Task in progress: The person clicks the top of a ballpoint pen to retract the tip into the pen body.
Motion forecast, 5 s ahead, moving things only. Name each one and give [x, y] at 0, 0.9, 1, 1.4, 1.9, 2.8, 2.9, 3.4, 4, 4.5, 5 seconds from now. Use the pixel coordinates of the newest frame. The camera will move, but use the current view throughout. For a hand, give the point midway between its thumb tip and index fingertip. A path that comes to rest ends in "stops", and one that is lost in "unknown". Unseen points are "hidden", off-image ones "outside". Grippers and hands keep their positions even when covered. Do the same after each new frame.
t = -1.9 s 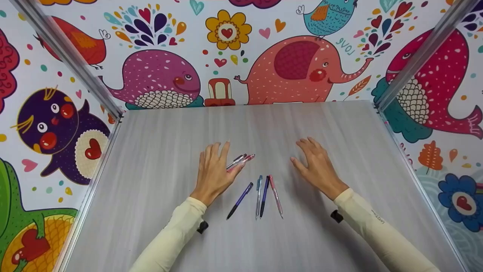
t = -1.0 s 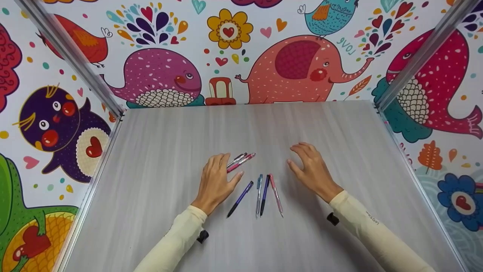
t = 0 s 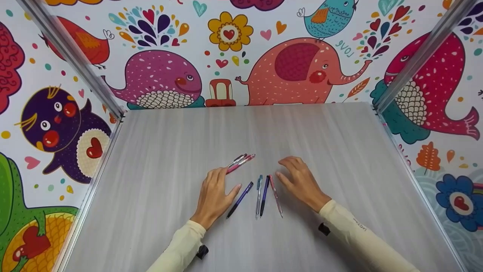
left hand: [235, 181] [235, 190] [235, 191] [236, 195] [236, 197] [236, 202] [236, 203] [237, 204] stops
right hand: [277, 172] [269, 177] [268, 177] [266, 179] [265, 181] [259, 185] [259, 185] [255, 187] [254, 190] stops

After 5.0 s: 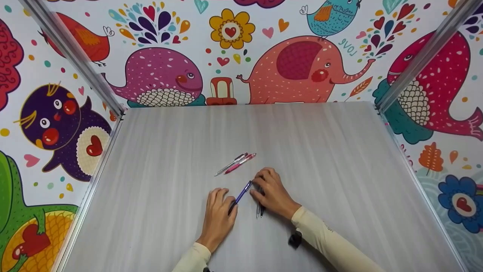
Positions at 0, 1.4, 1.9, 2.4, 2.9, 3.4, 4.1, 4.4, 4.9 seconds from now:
blue-violet pen with black grip: [240, 197] [249, 188] [257, 184] [261, 179] stops
left hand: [236, 207] [247, 197] [256, 195] [261, 191] stops
right hand: [251, 190] [254, 179] [257, 175] [258, 172] stops

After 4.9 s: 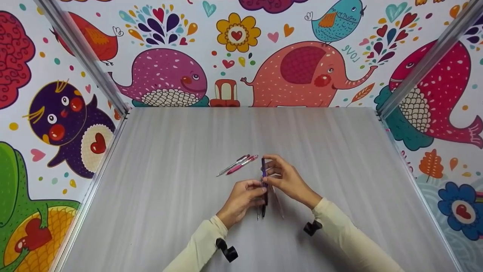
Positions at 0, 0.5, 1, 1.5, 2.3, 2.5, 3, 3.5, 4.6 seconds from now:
left hand: [267, 191] [268, 191] [267, 189] [268, 187] [264, 189] [263, 189] [260, 188] [253, 188] [255, 180]
right hand: [262, 172] [264, 171] [263, 169] [264, 168] [270, 165] [273, 166] [274, 168] [275, 172] [283, 177]

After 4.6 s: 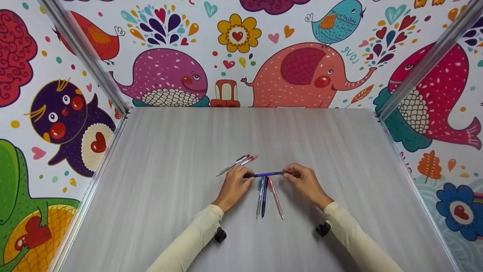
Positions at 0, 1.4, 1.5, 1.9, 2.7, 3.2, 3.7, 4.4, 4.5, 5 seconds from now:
blue-violet pen with black grip: [266, 175] [276, 172] [276, 172] [276, 172] [276, 173] [272, 174] stops
left hand: [254, 180] [262, 175] [261, 175] [262, 174] [261, 175] [260, 174] [257, 177] [253, 187] [253, 188] [253, 193]
right hand: [283, 177] [289, 177] [289, 177] [290, 177] [290, 178] [289, 176] [284, 178] [277, 182] [276, 183] [272, 185]

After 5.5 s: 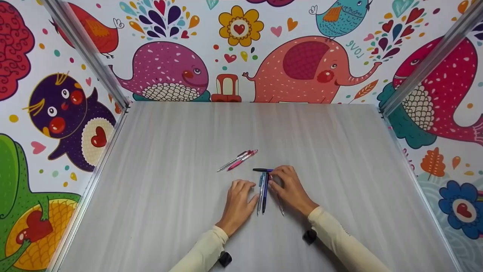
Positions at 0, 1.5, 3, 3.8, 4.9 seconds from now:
light blue and clear pen: [260, 193] [260, 191] [255, 182] [266, 171] [275, 165]
left hand: [256, 193] [260, 202] [246, 193] [256, 181] [268, 177]
right hand: [269, 182] [265, 180] [271, 178] [280, 170] [286, 161]

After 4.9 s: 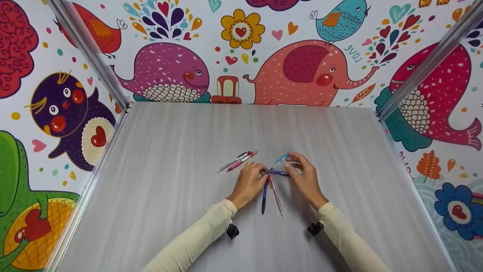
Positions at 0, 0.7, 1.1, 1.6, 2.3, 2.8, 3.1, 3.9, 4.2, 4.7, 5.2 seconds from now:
left hand: [268, 177] [275, 181] [275, 182] [275, 183] [275, 182] [274, 183] [275, 183] [270, 183] [267, 184] [263, 182] [261, 177]
right hand: [286, 162] [284, 161] [280, 160] [275, 163] [273, 165] [272, 166] [272, 166] [281, 166] [283, 167] [285, 170] [284, 176]

